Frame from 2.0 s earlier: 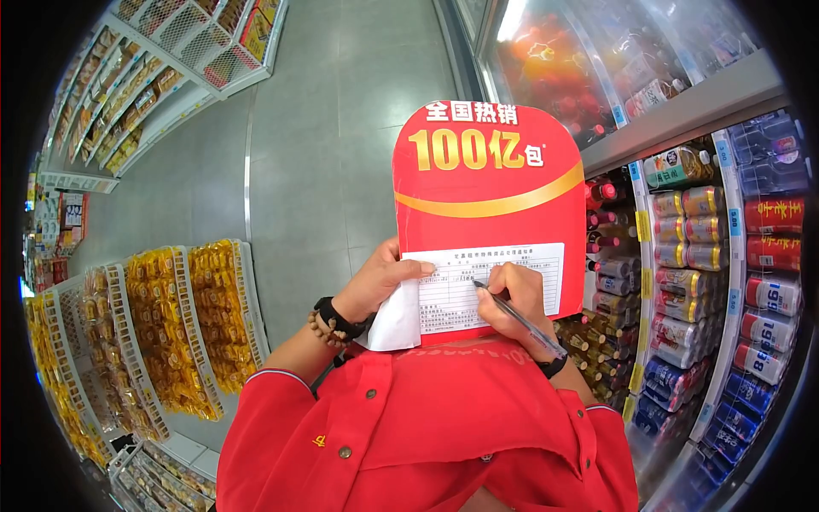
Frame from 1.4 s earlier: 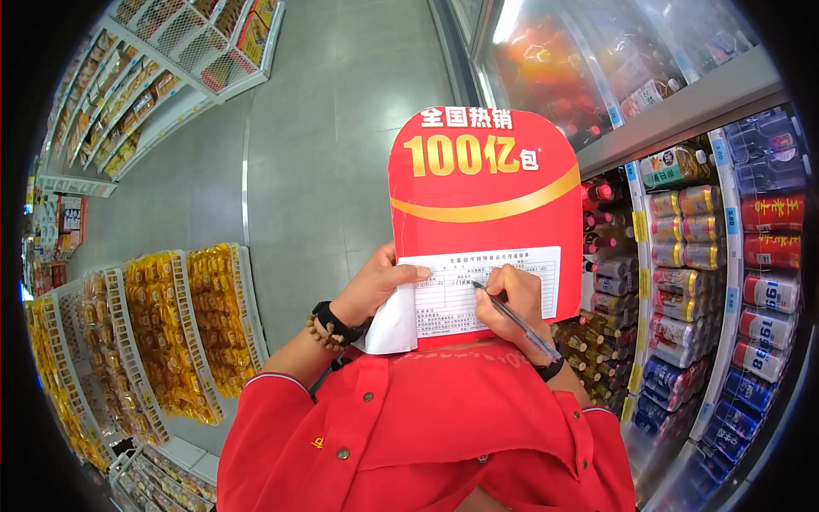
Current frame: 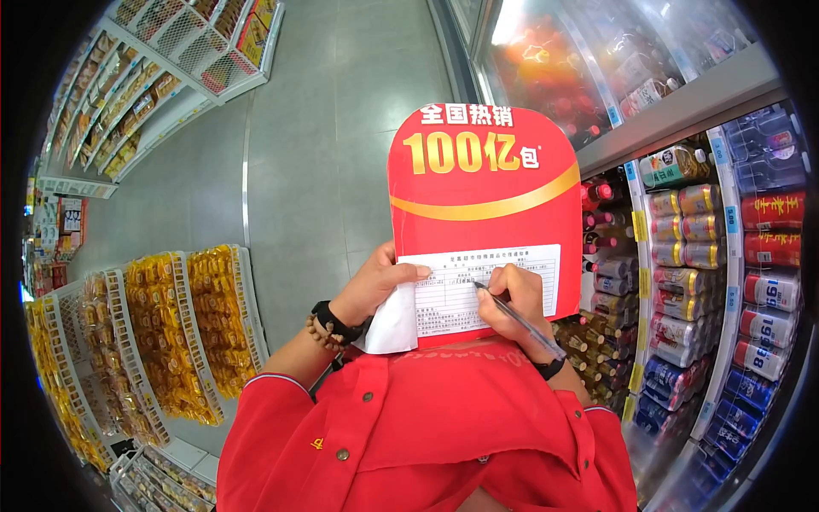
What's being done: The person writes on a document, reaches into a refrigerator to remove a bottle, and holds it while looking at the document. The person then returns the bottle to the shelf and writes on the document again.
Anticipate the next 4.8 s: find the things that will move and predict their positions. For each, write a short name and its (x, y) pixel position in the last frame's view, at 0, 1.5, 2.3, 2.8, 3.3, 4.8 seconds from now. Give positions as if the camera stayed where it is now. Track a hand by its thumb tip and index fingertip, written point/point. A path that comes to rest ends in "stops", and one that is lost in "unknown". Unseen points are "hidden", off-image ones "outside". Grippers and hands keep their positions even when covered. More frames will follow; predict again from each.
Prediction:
clear pen with black grip: (518, 320) (518, 321) (541, 319) (541, 317) (531, 322) (524, 321)
right hand: (479, 294)/(498, 294) (480, 297)/(501, 296) (509, 292)/(525, 287) (503, 290)/(523, 292) (496, 292)/(516, 294) (490, 291)/(510, 294)

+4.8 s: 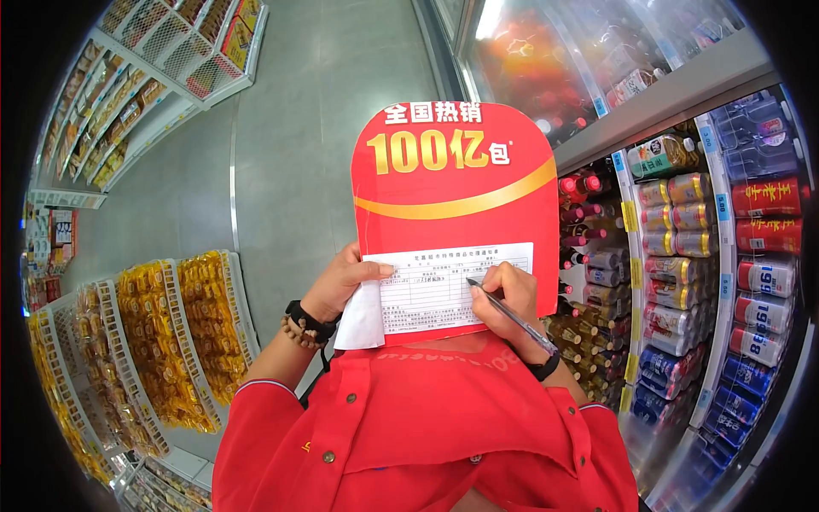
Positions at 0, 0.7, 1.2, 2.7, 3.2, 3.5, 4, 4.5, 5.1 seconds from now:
clear pen with black grip: (512, 316) (514, 314) (512, 315) (515, 315) (518, 315) (525, 315) stops

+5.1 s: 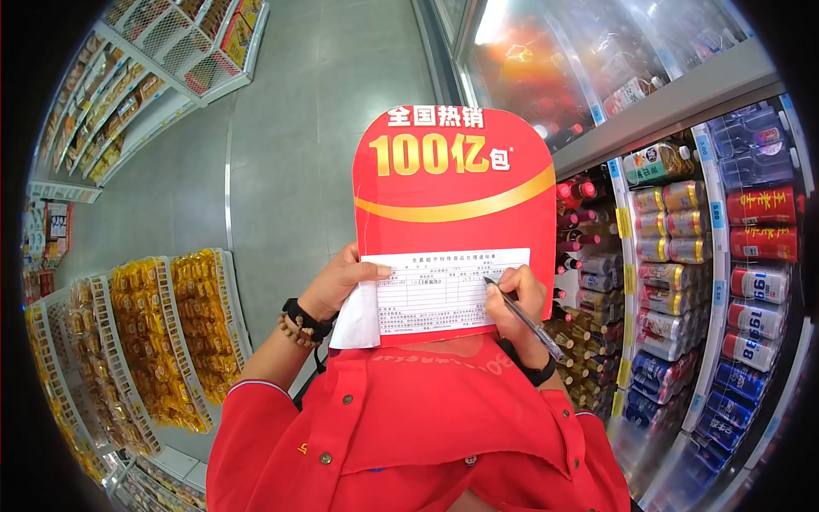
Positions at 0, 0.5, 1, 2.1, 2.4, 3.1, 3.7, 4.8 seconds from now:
red cardboard sign with paper form: (454, 227) (454, 226) (453, 227) (453, 227) (446, 210) (444, 221) (422, 247) (394, 223)
clear pen with black grip: (525, 319) (526, 319) (524, 318) (559, 306) (587, 305) (617, 300) (573, 236) (589, 170)
left hand: (389, 271)/(396, 248) (387, 270)/(398, 246) (388, 272)/(397, 246) (386, 268)/(396, 246) (395, 260)/(400, 237) (378, 255)/(383, 232) (388, 254)/(395, 257) (364, 240)/(366, 244)
right hand: (487, 290)/(508, 293) (488, 291)/(508, 292) (490, 290)/(510, 292) (525, 279)/(540, 281) (553, 273)/(569, 270) (601, 264)/(595, 268) (569, 236)/(570, 238) (586, 182)/(587, 182)

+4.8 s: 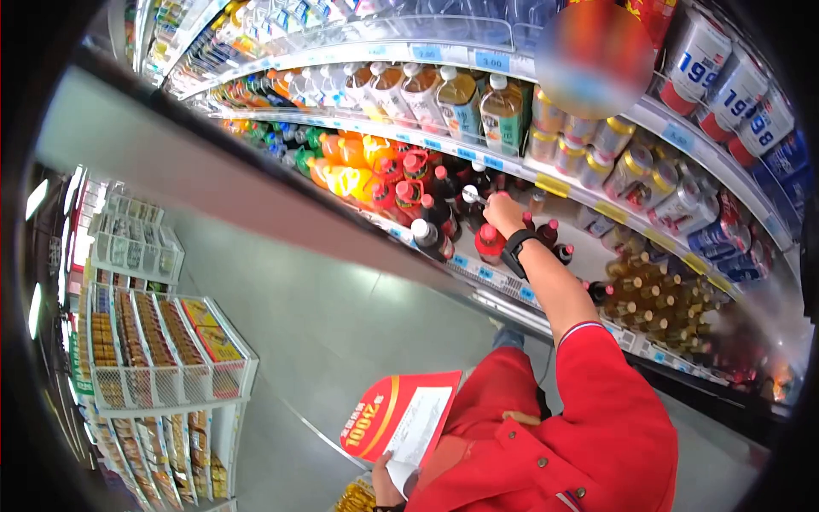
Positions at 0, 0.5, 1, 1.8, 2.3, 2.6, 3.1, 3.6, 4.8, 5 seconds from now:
red cardboard sign with paper form: (401, 422) (417, 400) (417, 389) (431, 385) (435, 385) (433, 392) (395, 390) (365, 389) (353, 406) (340, 396)
clear pen with black grip: (477, 198) (457, 194) (452, 206) (462, 188) (463, 186) (460, 188) (450, 191) (479, 95) (443, 431) (307, 480)
large dark drink bottle with white cap and red label: (472, 212) (466, 211) (463, 223) (469, 216) (469, 215) (468, 217) (461, 212) (480, 230) (444, 432) (403, 476)
left hand: (391, 454)/(400, 448) (404, 435)/(402, 437) (410, 422)/(414, 421) (406, 411)/(421, 413) (411, 410)/(419, 414) (409, 419)/(414, 422) (388, 425)/(400, 425) (369, 422)/(363, 409) (360, 433)/(352, 421) (358, 426)/(348, 416)
right hand: (487, 211)/(489, 207) (457, 201)/(468, 186) (466, 215)/(462, 204) (473, 199)/(464, 186) (467, 193)/(468, 185) (463, 196)/(469, 185) (457, 195)/(464, 180) (470, 142)/(500, 110) (467, 471)/(440, 392) outside/(302, 467)

